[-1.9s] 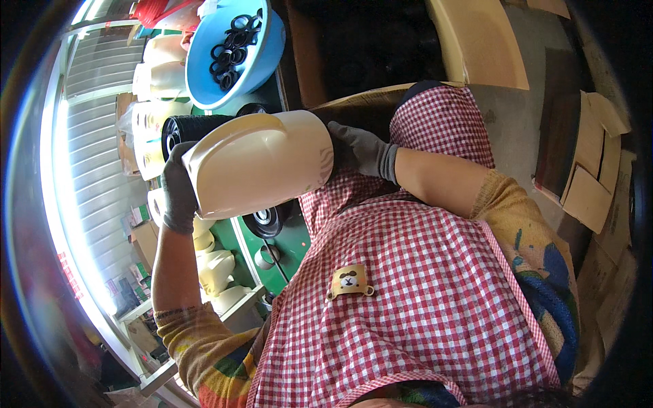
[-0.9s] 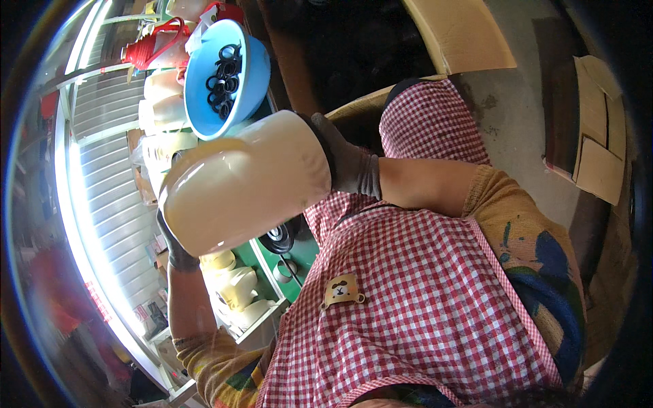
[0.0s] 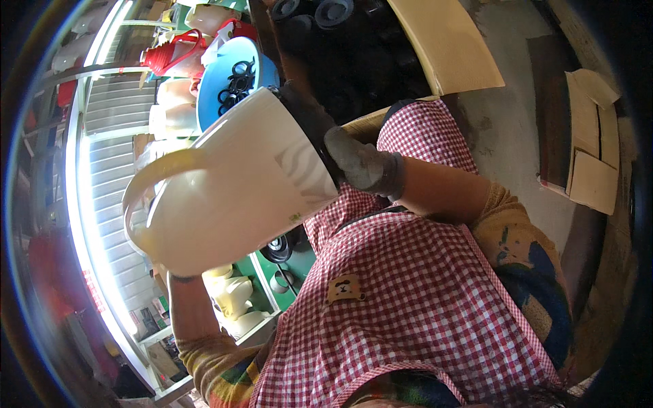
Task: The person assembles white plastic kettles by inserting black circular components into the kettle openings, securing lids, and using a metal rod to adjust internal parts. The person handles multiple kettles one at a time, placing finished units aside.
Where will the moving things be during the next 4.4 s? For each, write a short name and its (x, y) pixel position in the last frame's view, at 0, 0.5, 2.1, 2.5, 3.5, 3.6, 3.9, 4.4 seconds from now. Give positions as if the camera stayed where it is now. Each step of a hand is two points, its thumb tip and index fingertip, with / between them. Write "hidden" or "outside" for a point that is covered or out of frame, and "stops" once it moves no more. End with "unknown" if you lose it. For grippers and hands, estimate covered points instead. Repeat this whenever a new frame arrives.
white plastic kettle: (240, 186) (280, 194) (286, 183) (270, 177) (310, 159) (317, 156) (360, 195) (353, 208)
black round kettle base: (311, 135) (363, 161) (363, 144) (337, 142) (361, 86) (366, 85) (326, 166) (342, 170)
left hand: (182, 210)/(178, 191) (220, 206)/(223, 189) (226, 201)/(231, 184) (208, 195)/(213, 176) (271, 175)/(271, 152) (282, 175)/(282, 151) (339, 206)/(341, 192) (326, 144)/(325, 129)
right hand: (331, 127)/(282, 93) (356, 75)/(317, 70) (354, 120)/(317, 102) (321, 160)/(301, 125) (383, 135)/(353, 74) (389, 128)/(364, 71) (350, 206)/(322, 171) (370, 201)/(334, 140)

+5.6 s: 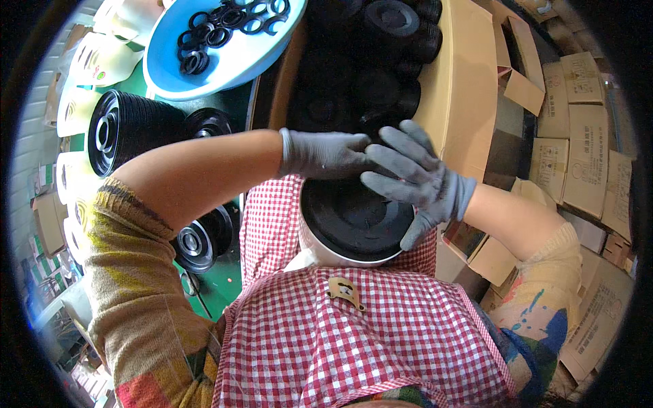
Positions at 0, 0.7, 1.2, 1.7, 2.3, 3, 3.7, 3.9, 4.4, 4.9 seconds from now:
white plastic kettle: (349, 240) (340, 246) (350, 226) (372, 188) hidden (88, 126) (80, 126) stops
black round kettle base: (357, 212) (343, 216) (379, 187) (194, 152) (41, 142) hidden hidden hidden hidden hidden
white plastic kettle: (82, 178) (82, 178) (82, 178) (82, 178) (82, 178) (82, 178) (73, 232) (55, 323) (211, 370) (354, 280)
left hand: (380, 168)/(395, 162) (378, 163)/(375, 156) (281, 166)/(287, 160) (329, 304)/(291, 284) (43, 296)/(39, 288) (100, 112)/(92, 111) (97, 203)/(88, 211) (72, 231)/(64, 238) (237, 342)/(209, 353) (338, 319)/(348, 312)
right hand: (395, 236)/(364, 178) (353, 263)/(307, 229) (385, 239)/(389, 185) (457, 175)/(428, 151) (352, 187)/(340, 176) (417, 183)/(414, 167) (382, 204)/(374, 181) (392, 190)/(388, 170) (362, 367)/(359, 254) (390, 216)/(366, 188)

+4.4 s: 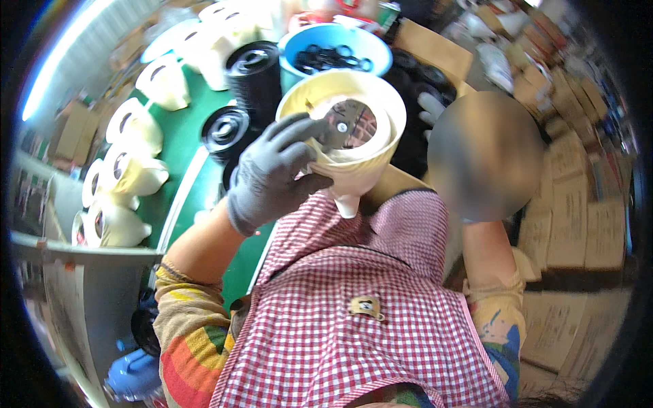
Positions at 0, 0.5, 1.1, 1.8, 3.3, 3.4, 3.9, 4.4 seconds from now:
white plastic kettle: (342, 133) (397, 202) (382, 193) (394, 172) (424, 222) (424, 225) (423, 224) (434, 231)
black round kettle base: (300, 119) (300, 119) (305, 117) (388, 93) (477, 195) (482, 198) (487, 193) (496, 196)
left hand: (324, 179)/(313, 157) (379, 237)/(393, 219) (304, 144)/(304, 129) (360, 128)/(376, 114) (364, 209)/(389, 198) (366, 208)/(388, 199) (357, 209)/(377, 193) (362, 215)/(379, 185)
right hand: (438, 132)/(431, 99) (417, 180)/(404, 163) (412, 175)/(400, 162) (430, 103)/(408, 95) (488, 221)/(476, 204) (494, 226)/(482, 207) (497, 221)/(486, 203) (504, 225)/(494, 205)

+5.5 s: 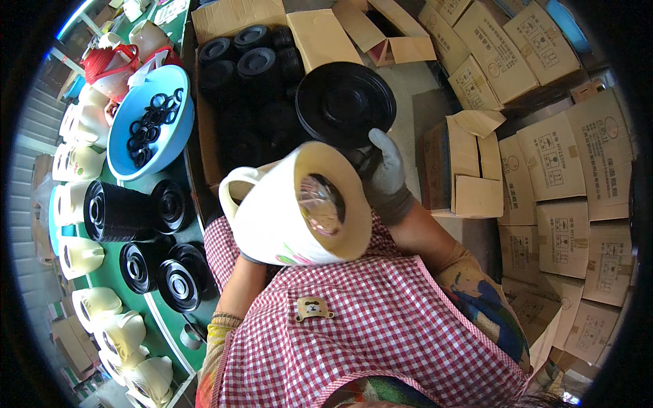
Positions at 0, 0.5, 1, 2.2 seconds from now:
white plastic kettle: (301, 207) (209, 219) (201, 214) (239, 190)
black round kettle base: (345, 105) (318, 153) (282, 186) (310, 182)
left hand: (250, 204)/(265, 189) (166, 244)/(166, 217) (125, 206)/(123, 188) (115, 185)/(123, 168)
right hand: (375, 129)/(348, 117) (349, 161)/(328, 146) (296, 187)/(271, 179) (303, 206)/(277, 166)

